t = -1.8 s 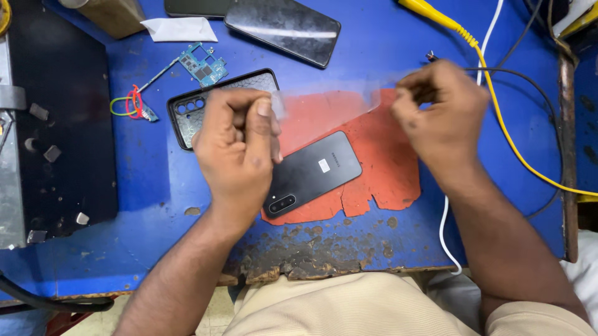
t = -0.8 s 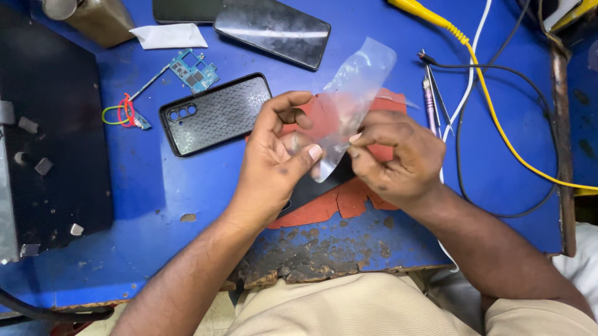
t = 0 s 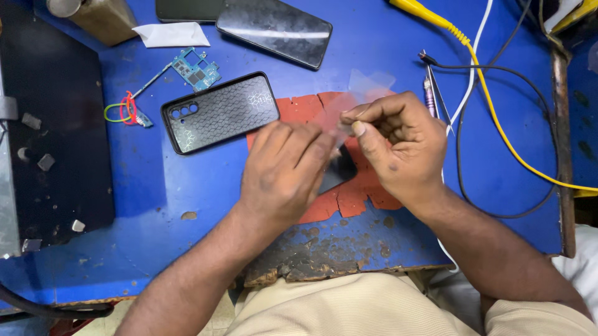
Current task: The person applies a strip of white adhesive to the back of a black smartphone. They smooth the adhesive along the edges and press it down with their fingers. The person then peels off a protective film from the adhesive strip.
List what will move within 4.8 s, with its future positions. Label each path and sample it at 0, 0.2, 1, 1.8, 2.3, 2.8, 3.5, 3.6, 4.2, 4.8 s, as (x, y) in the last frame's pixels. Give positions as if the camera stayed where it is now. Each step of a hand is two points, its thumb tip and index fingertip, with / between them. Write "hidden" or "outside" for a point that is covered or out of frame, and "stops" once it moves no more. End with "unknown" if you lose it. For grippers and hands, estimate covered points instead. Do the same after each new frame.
clear plastic film sheet: (346, 114) (342, 126) (347, 119) (311, 118) (322, 107) (327, 144) (327, 147) (328, 141) (327, 131) (332, 130)
left hand: (336, 152)/(331, 130) (319, 141)/(317, 132) (322, 146)/(322, 138) (271, 112)/(268, 113) (295, 123)/(282, 92) (307, 146)/(317, 129) (322, 148)/(320, 139) (319, 142)/(313, 137) (314, 141)/(308, 137) (316, 145)/(313, 138)
right hand: (359, 119)/(368, 111) (362, 123)/(372, 118) (338, 133)/(354, 142) (383, 89)/(393, 90) (377, 114)/(388, 108) (348, 135)/(354, 127) (331, 143)/(343, 136) (341, 137)/(353, 132) (333, 140)/(341, 137) (326, 136)/(343, 143)

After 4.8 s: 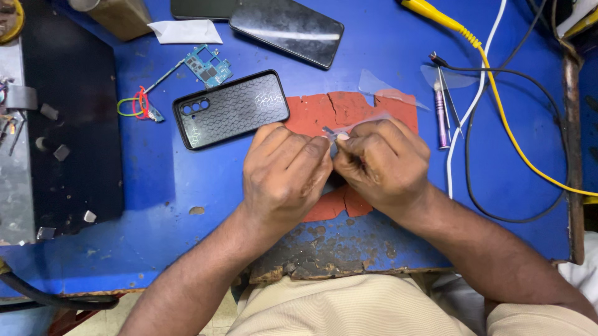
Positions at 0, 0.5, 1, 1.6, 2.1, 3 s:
black Samsung smartphone: (334, 175) (334, 175) (334, 175) (324, 168) (316, 171) (316, 171)
clear plastic film sheet: (344, 133) (310, 149) (372, 130) (380, 136) (363, 142) (371, 161)
left hand: (327, 147)/(325, 139) (302, 118)/(298, 119) (335, 142)/(319, 128) (338, 195)/(325, 138) (342, 169)/(339, 156) (346, 169)/(347, 181)
right hand: (336, 139)/(355, 146) (375, 113)/(378, 105) (373, 113)/(380, 108) (375, 113)/(375, 99) (366, 124)/(368, 109) (386, 149)/(386, 108)

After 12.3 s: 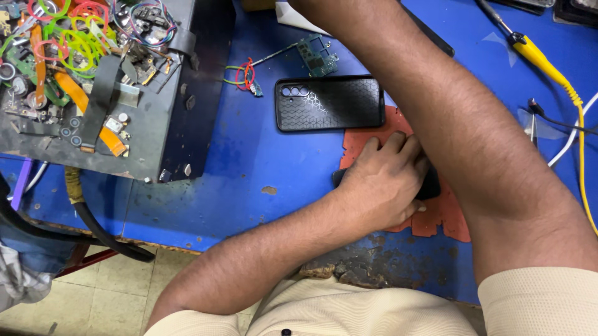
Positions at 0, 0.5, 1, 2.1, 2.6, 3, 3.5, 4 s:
clear plastic film sheet: hidden hidden hidden (450, 179) (448, 185) (444, 186) (440, 190) (447, 184)
left hand: (416, 208)/(419, 165) (416, 209)/(418, 164) (422, 209)/(411, 165) (410, 211)/(412, 150) stops

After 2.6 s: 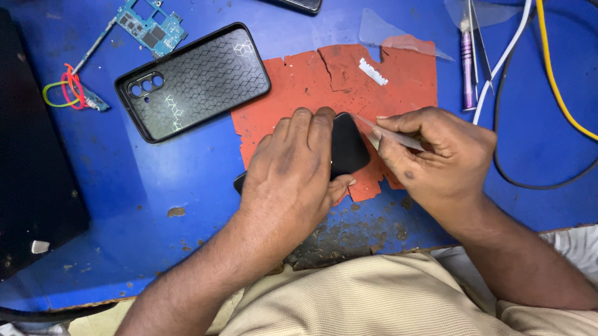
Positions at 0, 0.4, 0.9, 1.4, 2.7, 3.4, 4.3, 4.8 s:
clear plastic film sheet: (392, 135) (388, 138) (383, 146) (389, 137) (385, 140) (386, 141) (393, 144) (396, 146)
right hand: (382, 128)/(389, 122) (374, 131)/(390, 127) (368, 128)/(386, 135) (365, 133)/(367, 118) (359, 128)/(368, 122) (361, 129)/(372, 128) (367, 135)/(375, 133) (370, 135)/(379, 136)

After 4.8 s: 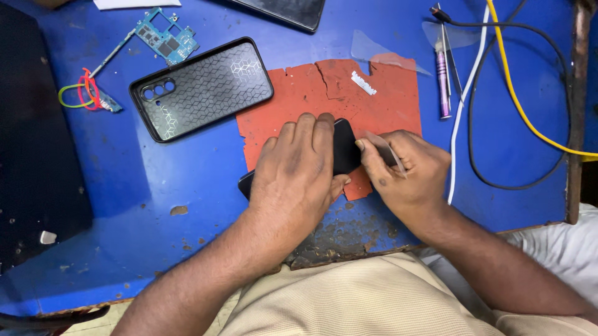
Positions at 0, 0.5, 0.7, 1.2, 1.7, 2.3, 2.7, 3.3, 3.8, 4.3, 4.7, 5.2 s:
black Samsung smartphone: (306, 163) (306, 162) (305, 163) (309, 164) (301, 173) (302, 171) (302, 172) (303, 171) (310, 171) (307, 162) (325, 160) (346, 177)
clear plastic film sheet: (387, 151) (385, 154) (383, 157) (407, 136) (384, 147) (383, 145) (382, 145) (376, 148) (364, 152) (415, 134) (423, 133) (421, 120)
left hand: (346, 186)/(326, 118) (348, 187)/(331, 119) (347, 185)/(331, 119) (339, 194)/(335, 124) (315, 206)/(305, 144) (313, 203)/(303, 146) (311, 203)/(302, 146) (310, 203)/(303, 146) (312, 208)/(306, 144) (311, 191)/(301, 140) (345, 189)/(313, 132) (348, 198)/(345, 180)
right hand: (364, 141)/(372, 142) (359, 144)/(371, 146) (357, 147)/(369, 146) (382, 131)/(384, 121) (364, 146)/(359, 134) (353, 142)/(357, 129) (354, 144)/(357, 129) (351, 144)/(353, 132) (349, 147)/(349, 133) (382, 134)/(384, 124) (395, 131)/(398, 125) (393, 119)/(395, 115)

